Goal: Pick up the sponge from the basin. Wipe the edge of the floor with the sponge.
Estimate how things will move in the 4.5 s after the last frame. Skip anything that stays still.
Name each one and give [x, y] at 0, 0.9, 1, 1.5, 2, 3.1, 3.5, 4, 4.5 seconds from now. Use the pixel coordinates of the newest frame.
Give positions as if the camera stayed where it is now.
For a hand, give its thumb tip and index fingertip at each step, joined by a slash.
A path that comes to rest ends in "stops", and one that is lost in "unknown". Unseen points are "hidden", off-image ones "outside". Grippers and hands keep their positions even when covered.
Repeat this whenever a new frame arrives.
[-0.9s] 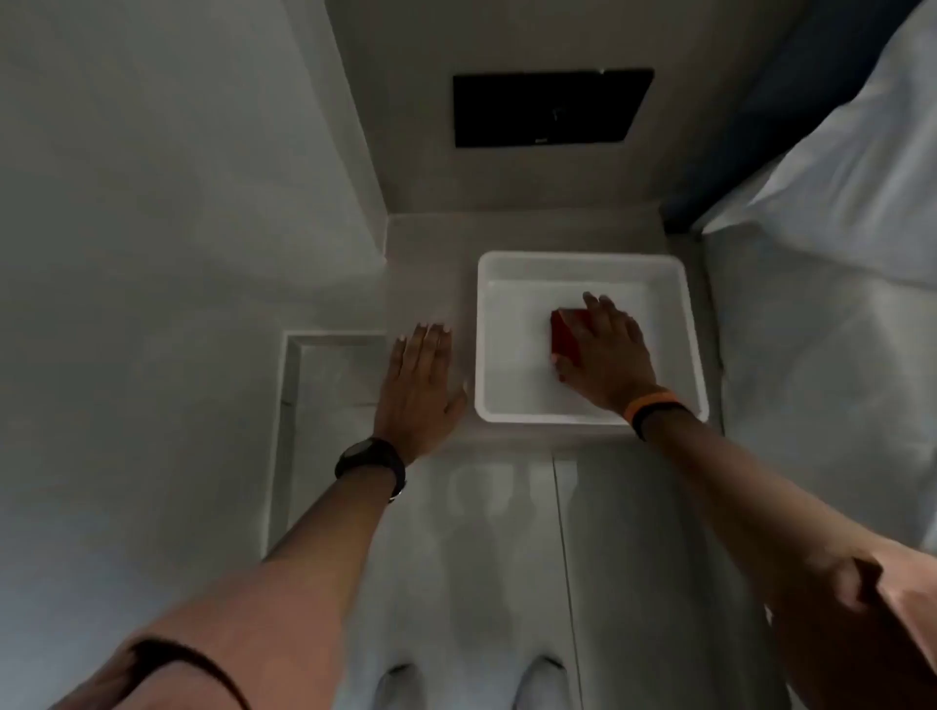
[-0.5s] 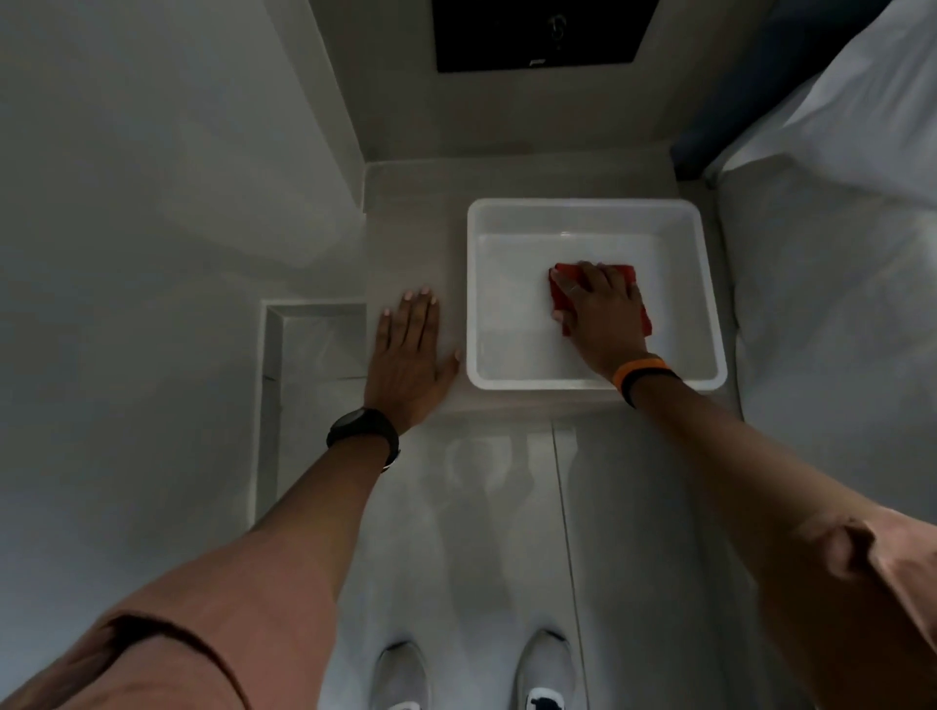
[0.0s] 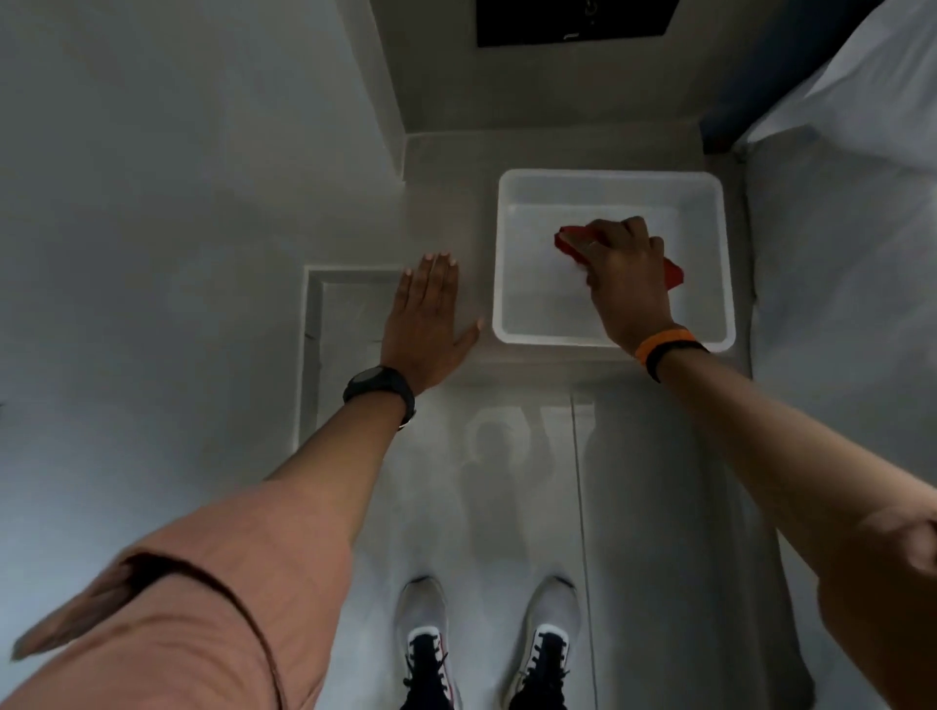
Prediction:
red sponge: [615, 256] [374, 562] [361, 560] [325, 543] [320, 581] [327, 534] [325, 575] [325, 616] [325, 577]
left hand: [477, 316]/[445, 267] [303, 606]/[288, 543] [287, 617]/[281, 548] [273, 621]/[284, 547] [274, 624]/[287, 551] [275, 630]/[287, 555] stops
right hand: [601, 265]/[574, 231] [366, 571]/[357, 542] [353, 568]/[345, 540] [311, 576]/[316, 529] [312, 591]/[314, 560] [316, 555]/[315, 524] [318, 599]/[313, 566] [317, 646]/[310, 613] [317, 601]/[311, 567]

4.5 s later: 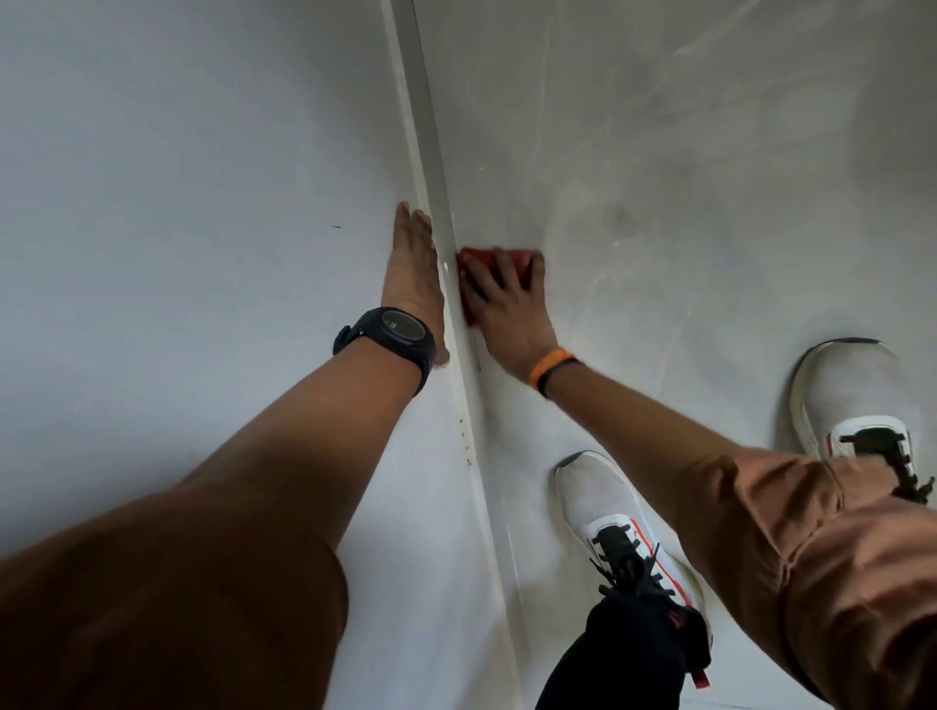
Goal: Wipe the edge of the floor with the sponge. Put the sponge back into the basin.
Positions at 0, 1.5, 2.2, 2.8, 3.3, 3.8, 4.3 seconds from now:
red sponge: [495, 284] [506, 371] [503, 346] [484, 244] [495, 366] outside hidden
left hand: [450, 351]/[433, 238] [452, 352]/[434, 240] [452, 353]/[433, 237] [454, 352]/[432, 239] [451, 370]/[441, 262] [599, 131]/outside unknown
right hand: [490, 317]/[469, 271] [489, 410]/[482, 358] [500, 378]/[479, 329] [477, 277]/[458, 230] [524, 385]/[499, 366] outside unknown

